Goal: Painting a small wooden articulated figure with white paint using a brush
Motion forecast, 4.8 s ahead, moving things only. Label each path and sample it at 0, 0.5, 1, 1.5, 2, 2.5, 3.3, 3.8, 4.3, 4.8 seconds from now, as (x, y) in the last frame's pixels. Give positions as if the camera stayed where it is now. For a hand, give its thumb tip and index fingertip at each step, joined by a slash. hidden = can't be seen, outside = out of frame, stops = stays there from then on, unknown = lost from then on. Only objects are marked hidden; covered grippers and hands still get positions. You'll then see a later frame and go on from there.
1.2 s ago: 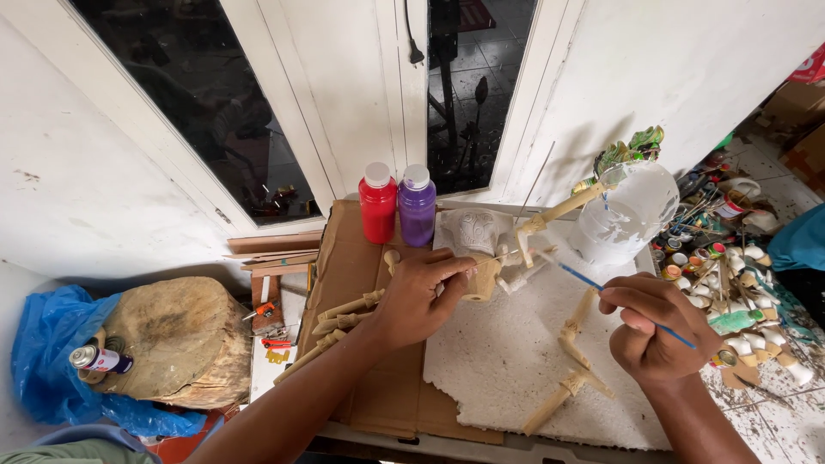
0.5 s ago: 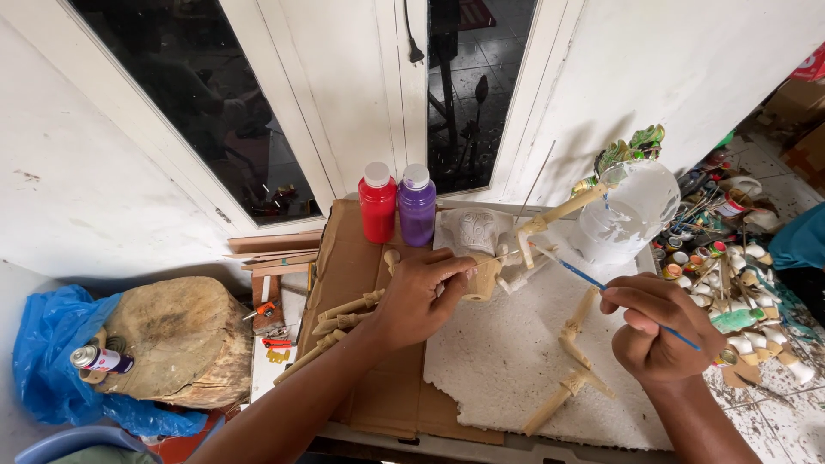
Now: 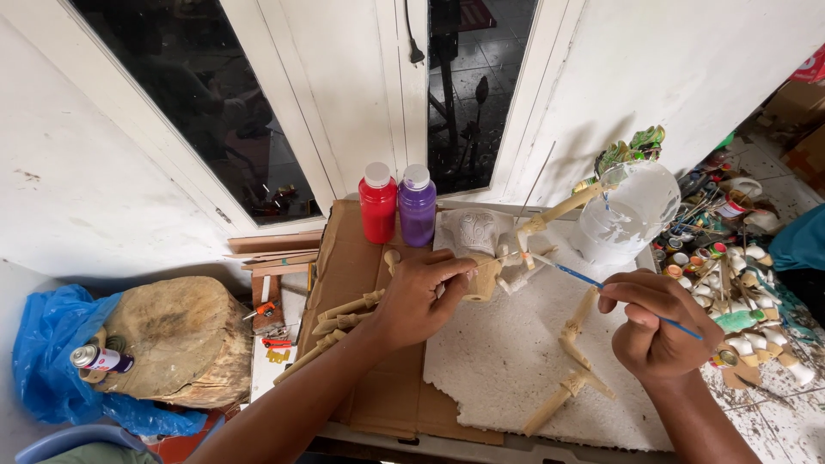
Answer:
blue-handled paintbrush: (615, 294) (628, 292) (626, 264) (636, 266) (624, 267) (622, 257) (618, 261) (619, 252) stops
left hand: (468, 272)/(479, 268) (466, 271)/(479, 261) (466, 269)/(480, 258) (464, 265)/(478, 254) stops
right hand: (641, 308)/(611, 290) (662, 306)/(631, 288) (665, 276)/(630, 267) (683, 269)/(647, 269) (670, 268)/(635, 268) (666, 265)/(634, 257) (659, 263)/(625, 258) (665, 263)/(632, 252) (666, 266)/(627, 259) (668, 262)/(634, 255)

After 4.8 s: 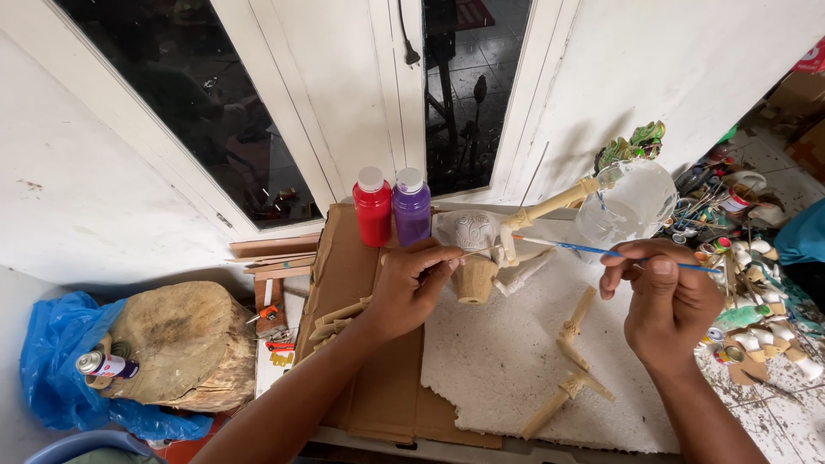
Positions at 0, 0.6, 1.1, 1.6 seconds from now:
blue-handled paintbrush: (616, 254) (678, 222) (661, 216) (611, 274)
jointed wooden puppet arm on a thin stick: (532, 213) (521, 199) stops
right hand: (661, 261)/(627, 254) (710, 220)/(682, 228) (681, 209)/(666, 213) (646, 301)/(616, 277)

